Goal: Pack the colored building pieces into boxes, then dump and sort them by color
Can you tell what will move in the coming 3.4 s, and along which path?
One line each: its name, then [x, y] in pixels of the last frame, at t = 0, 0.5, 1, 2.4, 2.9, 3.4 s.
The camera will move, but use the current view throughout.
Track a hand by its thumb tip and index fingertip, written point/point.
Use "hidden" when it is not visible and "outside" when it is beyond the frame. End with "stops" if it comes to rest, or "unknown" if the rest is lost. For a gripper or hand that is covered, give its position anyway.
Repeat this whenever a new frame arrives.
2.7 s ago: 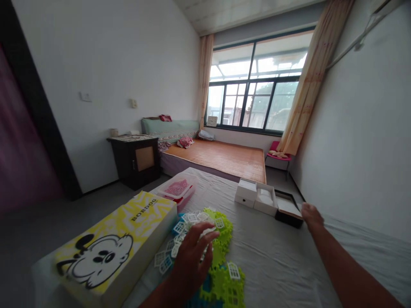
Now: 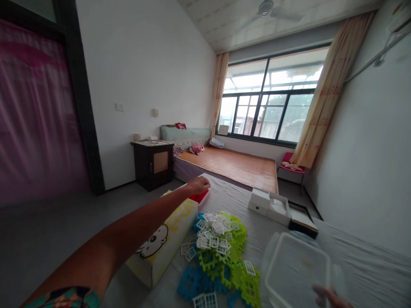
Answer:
clear plastic container: [200, 196] [200, 196] [215, 191] [217, 193] [253, 207] outside
left hand: [214, 189]/[212, 186] [195, 192]/[191, 191] [210, 182]/[207, 181] [230, 210]/[226, 208] [238, 194]/[241, 185] [286, 289]/[287, 280]

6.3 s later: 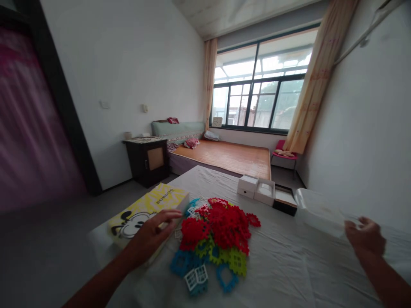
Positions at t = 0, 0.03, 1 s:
clear plastic container: [322, 217] [322, 216] [288, 226]
clear plastic lid: [325, 208] [325, 208] [289, 217]
yellow cartoon shoebox: [146, 216] [146, 216] [145, 231]
left hand: [175, 224]/[181, 217] [170, 221]/[176, 213] [123, 220]/[141, 213]

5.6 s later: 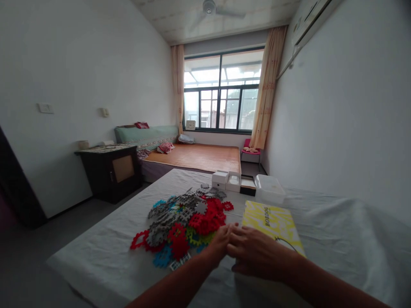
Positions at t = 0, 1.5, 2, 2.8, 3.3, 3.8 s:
yellow cartoon shoebox: [271, 235] hidden [303, 194] stops

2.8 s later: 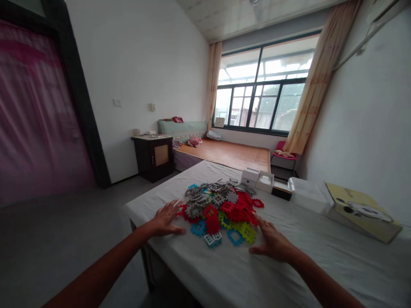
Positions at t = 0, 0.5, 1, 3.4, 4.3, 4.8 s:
left hand: [185, 231]/[185, 201] [212, 213]/[211, 192] [197, 195]/[197, 185] unknown
right hand: [252, 248]/[252, 215] [223, 197]/[229, 185] [248, 184]/[253, 187] [219, 182]/[222, 176] [235, 181]/[233, 178] [284, 222]/[279, 218]

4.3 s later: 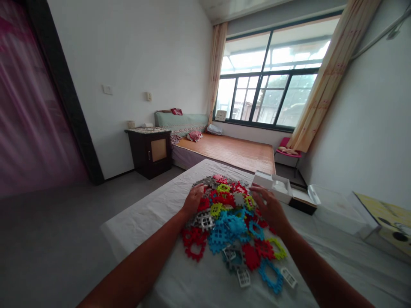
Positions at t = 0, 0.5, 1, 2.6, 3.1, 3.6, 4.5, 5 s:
pile of colored building pieces: [228, 224] [231, 224] [256, 241] [280, 228] [268, 229] [293, 244] [313, 282] [301, 278]
left hand: [203, 187]/[208, 187] [210, 177]/[212, 181] [237, 191]/[238, 198] [239, 194]/[240, 192] [252, 177]/[251, 180] [267, 198]/[266, 202] [254, 211]/[255, 212] unknown
right hand: [254, 196]/[248, 191] [317, 253]/[307, 244] [330, 251]/[313, 242] unknown

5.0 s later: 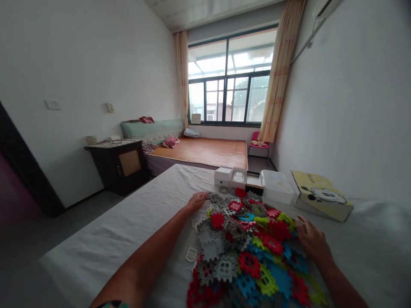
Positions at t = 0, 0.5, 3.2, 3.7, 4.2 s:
pile of colored building pieces: [247, 252] [245, 253] [231, 236] [231, 249] [231, 243]
right hand: [296, 222]/[294, 217] [299, 215]/[290, 208] [208, 195]/[209, 190] [247, 219]/[243, 214] [295, 249]/[290, 238]

